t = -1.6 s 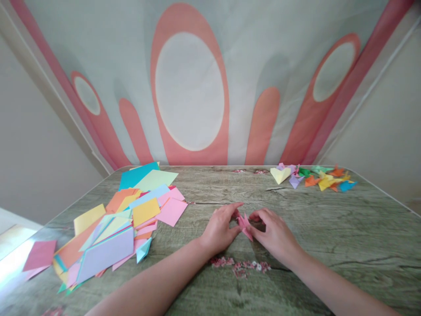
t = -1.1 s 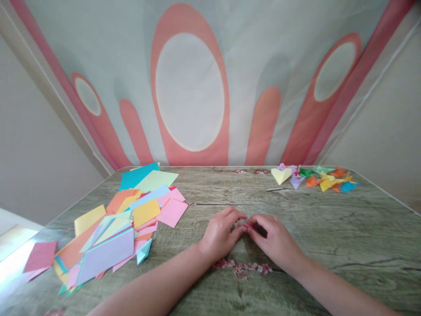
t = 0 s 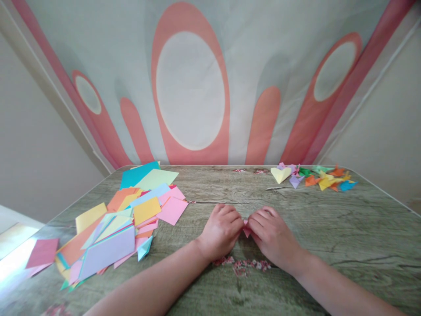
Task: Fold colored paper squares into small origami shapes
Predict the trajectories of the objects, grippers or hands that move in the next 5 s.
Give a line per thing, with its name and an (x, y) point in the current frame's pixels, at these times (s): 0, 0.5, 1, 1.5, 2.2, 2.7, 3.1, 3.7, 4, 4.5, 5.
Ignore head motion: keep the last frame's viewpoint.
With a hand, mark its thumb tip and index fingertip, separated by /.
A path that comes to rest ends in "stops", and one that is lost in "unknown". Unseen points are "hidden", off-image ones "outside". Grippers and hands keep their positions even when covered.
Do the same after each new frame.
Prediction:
left hand: (242, 227)/(242, 231) (244, 235)/(241, 237) (245, 229)/(240, 230) (243, 226)/(239, 230) (242, 226)/(238, 229) (243, 226)/(238, 229) (242, 226)/(241, 226) (243, 228)/(245, 229) (243, 229)/(244, 231) (243, 230)/(243, 231) (241, 227)/(243, 217)
right hand: (250, 227)/(250, 233) (249, 233)/(248, 235) (248, 227)/(251, 232) (248, 226)/(252, 232) (247, 225)/(253, 231) (248, 224)/(253, 231) (249, 226)/(253, 229) (251, 233)/(246, 237) (253, 233)/(245, 237) (261, 230)/(249, 237) (263, 226)/(252, 233)

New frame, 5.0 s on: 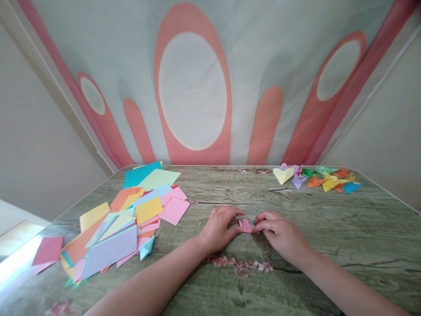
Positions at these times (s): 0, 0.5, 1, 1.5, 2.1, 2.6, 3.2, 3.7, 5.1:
left hand: (243, 228)/(245, 217) (246, 226)/(245, 219) (248, 240)/(245, 224) (246, 233)/(242, 232) (246, 231)/(242, 234) (241, 226)/(244, 225) (242, 226)/(244, 226) (243, 228)/(246, 221) (249, 230)/(241, 232)
right hand: (265, 226)/(253, 233) (254, 222)/(251, 216) (249, 231)/(249, 232) (248, 232)/(249, 233) (248, 232)/(248, 233) (255, 222)/(255, 224) (261, 222)/(255, 224) (251, 229)/(250, 230) (249, 230)/(252, 233)

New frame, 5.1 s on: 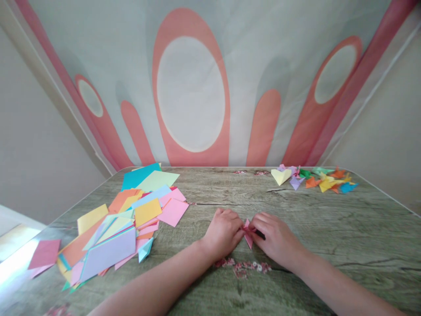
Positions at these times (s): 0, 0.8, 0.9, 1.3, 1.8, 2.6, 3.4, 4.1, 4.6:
small pink origami figure: (248, 233) (248, 232) (248, 231) (248, 232) (248, 233) (247, 231) (317, 190) (318, 192) (317, 189)
right hand: (248, 231)/(251, 234) (249, 232)/(252, 234) (248, 232)/(252, 234) (253, 232)/(255, 234) (251, 233)/(255, 234) (248, 232)/(251, 234) (318, 189)/(320, 193) (322, 192)/(322, 194) (324, 189)/(323, 188)

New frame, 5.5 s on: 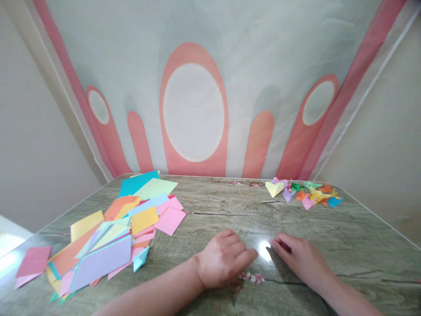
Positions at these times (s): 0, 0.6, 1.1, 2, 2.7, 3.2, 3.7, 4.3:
folded yellow paper sheet: (87, 225) (87, 225) (87, 225) (87, 225) hidden hidden hidden (151, 186)
left hand: (247, 260)/(254, 256) (134, 219)/(134, 210) (153, 230)/(148, 217) (135, 231)/(135, 223) unknown

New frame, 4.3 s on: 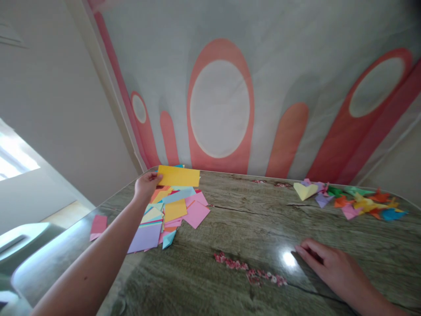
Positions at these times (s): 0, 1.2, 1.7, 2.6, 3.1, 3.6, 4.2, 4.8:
folded yellow paper sheet: (178, 176) (264, 247) (267, 255) (268, 257) (267, 252) (268, 255) (268, 262) (267, 263)
left hand: (165, 177)/(161, 177) (243, 240)/(237, 216) (244, 246)/(249, 224) (249, 269)/(255, 272) (250, 270)/(257, 267) (255, 269)/(249, 273) (256, 276)/(250, 273) (251, 269)/(252, 238)
right hand: (298, 249)/(304, 259) (286, 275)/(275, 252) (299, 275)/(277, 263) (288, 275)/(276, 275) (285, 276)/(279, 277) (284, 272)/(287, 282) (286, 276)/(297, 295) (285, 275)/(298, 291)

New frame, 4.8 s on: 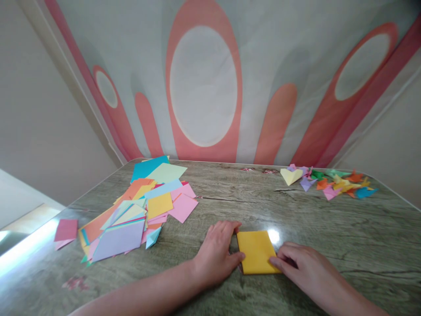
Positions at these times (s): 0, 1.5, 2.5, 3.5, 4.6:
folded yellow paper sheet: (257, 252) (257, 256) (257, 261) (259, 262) (259, 256)
left hand: (241, 258)/(242, 228) (240, 257)/(241, 233) (234, 250)/(240, 235) (243, 272)/(242, 275) (253, 285)/(247, 275)
right hand: (273, 259)/(285, 272) (272, 257)/(283, 272) (273, 258)/(282, 271) (277, 254)/(274, 259) unknown

